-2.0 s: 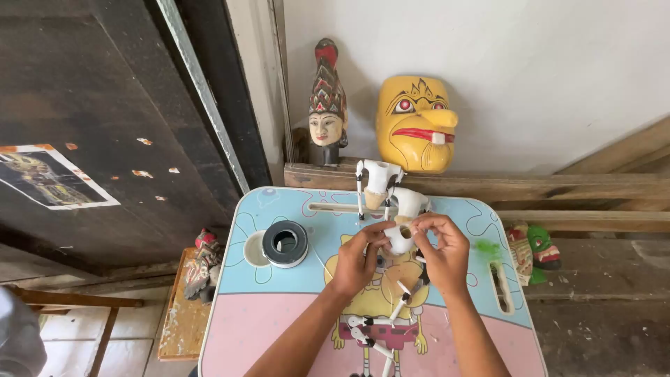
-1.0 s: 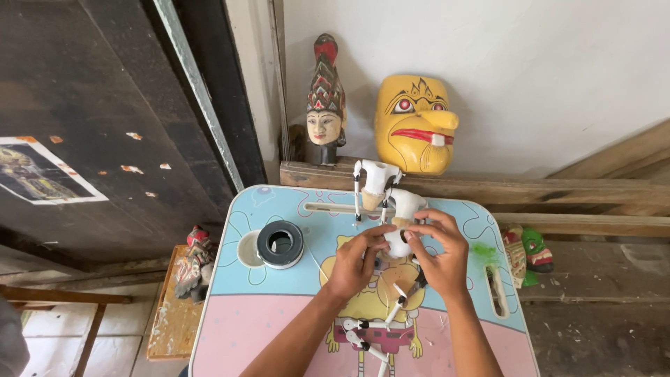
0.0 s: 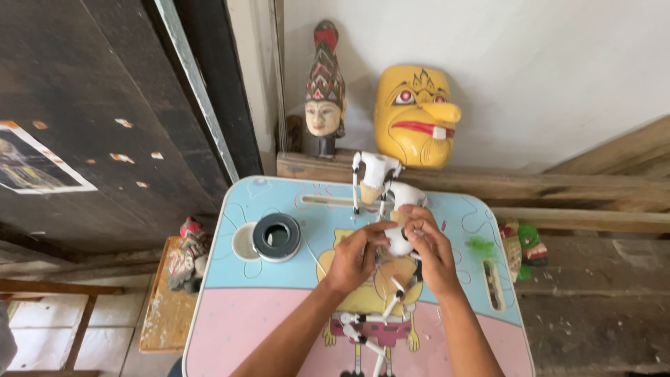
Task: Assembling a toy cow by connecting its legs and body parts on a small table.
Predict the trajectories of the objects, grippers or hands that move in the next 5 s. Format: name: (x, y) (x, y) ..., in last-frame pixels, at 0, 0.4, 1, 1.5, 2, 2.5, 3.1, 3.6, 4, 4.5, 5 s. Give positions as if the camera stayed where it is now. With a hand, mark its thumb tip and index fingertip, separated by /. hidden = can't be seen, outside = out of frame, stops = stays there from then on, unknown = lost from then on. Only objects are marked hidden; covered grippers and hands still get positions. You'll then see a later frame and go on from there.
left hand: (383, 235)/(386, 243) (379, 226)/(379, 231) (377, 225)/(377, 230) (379, 228)/(379, 234) (377, 228)/(376, 234) (377, 228)/(379, 234) stops
right hand: (410, 233)/(408, 241) (408, 237)/(408, 237) (385, 280)/(379, 285) (415, 239)/(408, 235) (426, 228)/(426, 222) (433, 224)/(430, 219) (427, 227)/(423, 223) (431, 228)/(428, 224) (428, 229)/(423, 227) (419, 233)/(415, 224) (413, 231)/(410, 227)

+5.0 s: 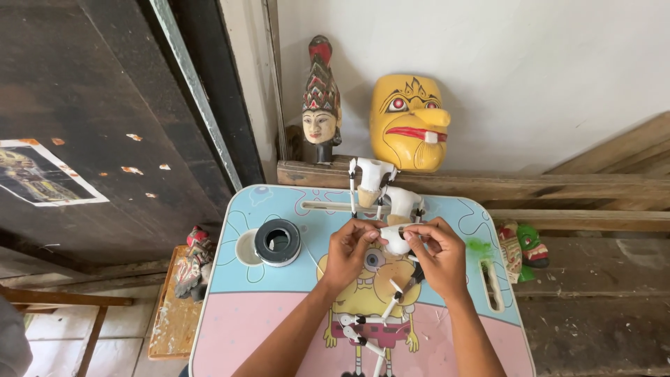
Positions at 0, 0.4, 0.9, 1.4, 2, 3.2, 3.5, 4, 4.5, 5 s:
white puppet torso with tan wooden base: (397, 239) (398, 238) (396, 244) (395, 244) (392, 245) (383, 264) stops
short thin white string: hidden hidden (404, 227) (402, 228) (401, 227) (381, 238) (381, 238) (384, 238) (393, 241) (397, 241)
left hand: (378, 231)/(378, 235) (373, 228)/(377, 230) (392, 244)/(390, 229) (389, 238)/(389, 234) (381, 236)/(383, 236) (370, 235)/(369, 235) (371, 233)/(370, 234) (370, 231)/(368, 231) (363, 229)/(362, 228) (360, 226)/(359, 226)
right hand: (407, 233)/(404, 229) (408, 231)/(405, 231) (406, 233)/(402, 231) (402, 236)/(399, 233) (400, 237)/(396, 232) (393, 235)/(388, 237) (390, 235)/(385, 240) (395, 242)/(391, 241) (400, 241)/(397, 241) (406, 237)/(404, 243)

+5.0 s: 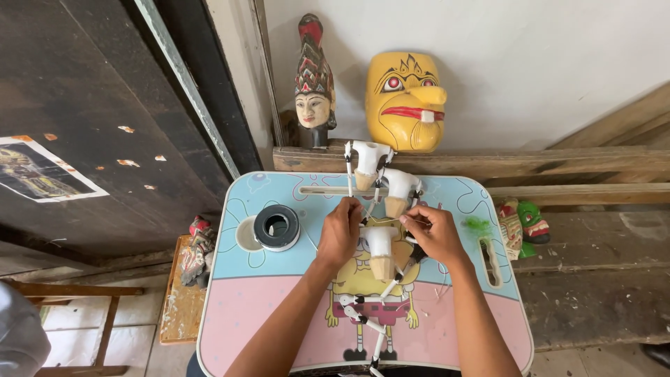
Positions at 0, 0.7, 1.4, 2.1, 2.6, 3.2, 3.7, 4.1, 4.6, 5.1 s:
short thin white string: (396, 223) (379, 217) (379, 215) (378, 211) (378, 211) (377, 214) (374, 216) hidden hidden hidden
left hand: (358, 209)/(358, 210) (369, 211)/(365, 211) (366, 209)/(365, 211) (367, 210)/(367, 213) (367, 210)/(368, 214) (368, 210)/(368, 213) (370, 212)/(372, 215) (372, 214)/(372, 217) (382, 219)/(382, 216) (377, 215)/(380, 212)
right hand: (405, 219)/(403, 225) (390, 219)/(393, 214) (392, 212)/(391, 207) (387, 216)/(384, 213) (389, 216)/(386, 213) (387, 216)/(383, 213) (381, 218)/(378, 215) stops

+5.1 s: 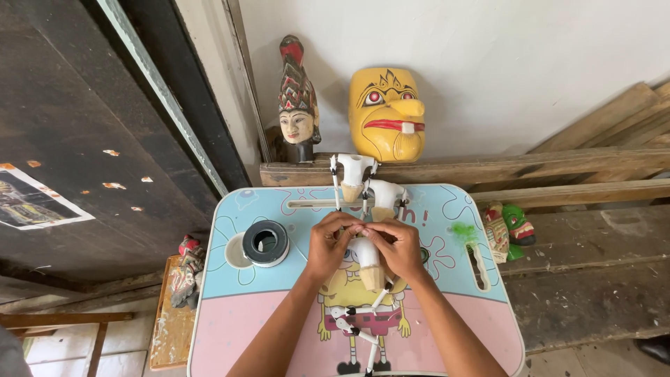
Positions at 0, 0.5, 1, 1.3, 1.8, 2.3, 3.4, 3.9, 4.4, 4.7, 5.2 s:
left hand: (362, 225)/(365, 222) (360, 224)/(362, 221) (362, 225)/(365, 222) (365, 228)/(368, 224) (364, 227)/(367, 223) (363, 225)/(364, 224) (357, 222)/(358, 224) (355, 220)/(355, 221) (352, 218)/(352, 218) (350, 218)/(351, 219) (361, 224)/(353, 209)

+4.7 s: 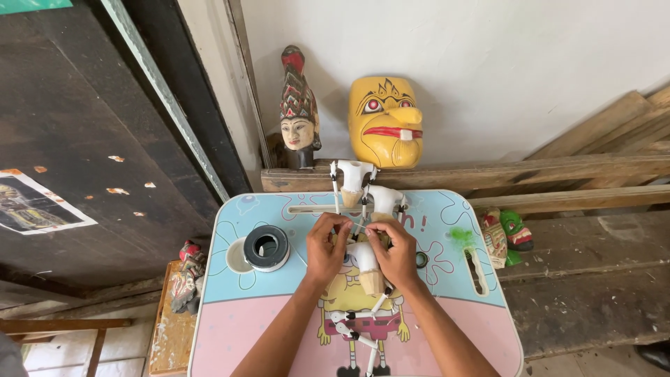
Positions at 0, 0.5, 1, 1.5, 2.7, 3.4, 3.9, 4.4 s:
left hand: (350, 223)/(351, 224) (361, 229)/(353, 214) (352, 224)/(354, 226) (359, 230)/(361, 227) (352, 222)/(353, 224) (355, 225)/(355, 227) (361, 230)/(362, 232) (360, 229)/(361, 233)

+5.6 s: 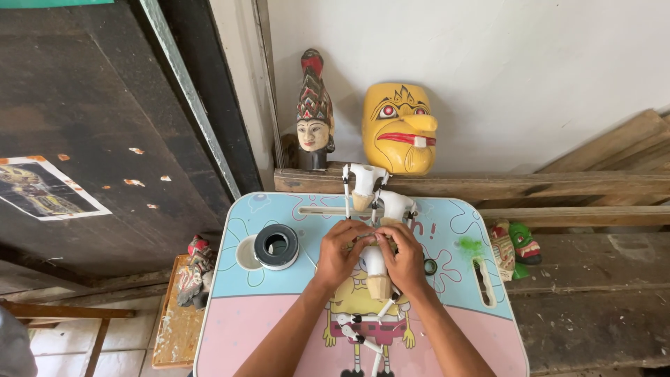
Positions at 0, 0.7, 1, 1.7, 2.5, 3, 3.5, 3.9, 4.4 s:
left hand: (374, 237)/(376, 231) (356, 226)/(357, 228) (355, 225)/(356, 229) (371, 235)/(372, 236) (376, 236)/(376, 232) (372, 236)/(376, 231) (373, 236)/(371, 234) stops

